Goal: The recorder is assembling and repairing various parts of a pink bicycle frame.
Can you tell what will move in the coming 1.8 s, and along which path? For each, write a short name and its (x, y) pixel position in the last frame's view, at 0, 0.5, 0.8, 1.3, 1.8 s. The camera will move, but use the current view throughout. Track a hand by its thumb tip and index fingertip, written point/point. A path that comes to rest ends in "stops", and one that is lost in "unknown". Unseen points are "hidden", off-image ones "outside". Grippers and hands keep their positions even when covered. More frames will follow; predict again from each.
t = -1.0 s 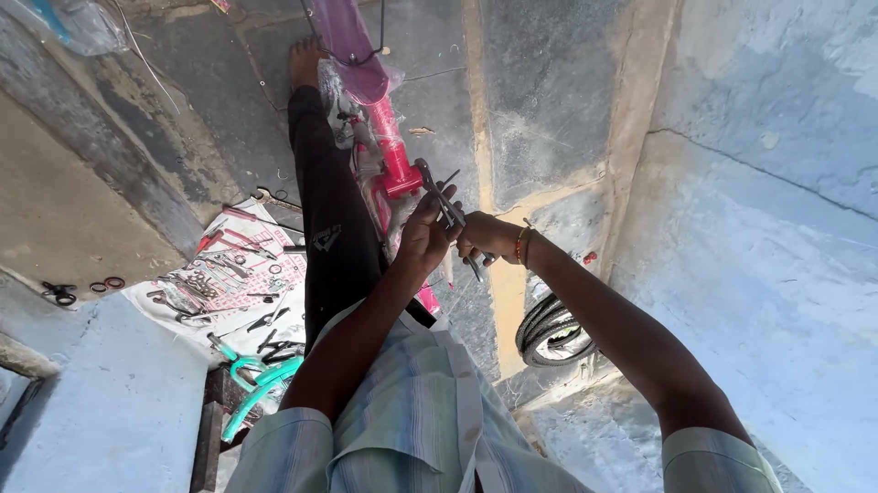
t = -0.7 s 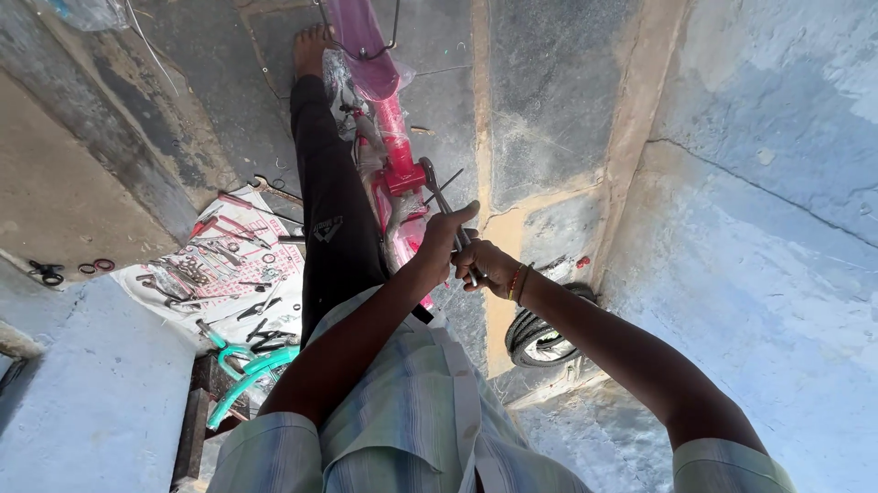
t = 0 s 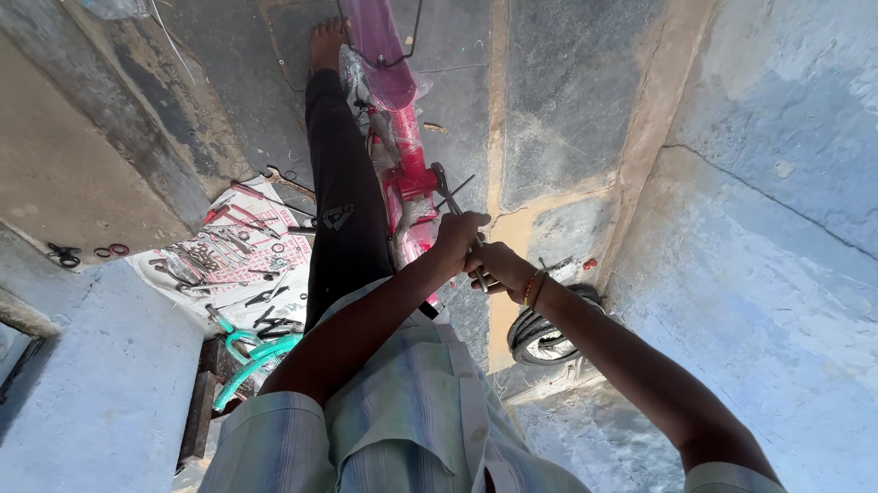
long metal pliers: (456, 215) (453, 223) (454, 233) (441, 216) (456, 198)
left hand: (483, 216)/(472, 224) (477, 236)/(462, 230) (437, 219)/(429, 238) (260, 230)/(250, 234) (243, 238)/(235, 241)
right hand: (463, 272)/(468, 273) (460, 291)/(457, 277) (462, 283)/(458, 275) (457, 261)/(452, 251) (471, 239)/(465, 224)

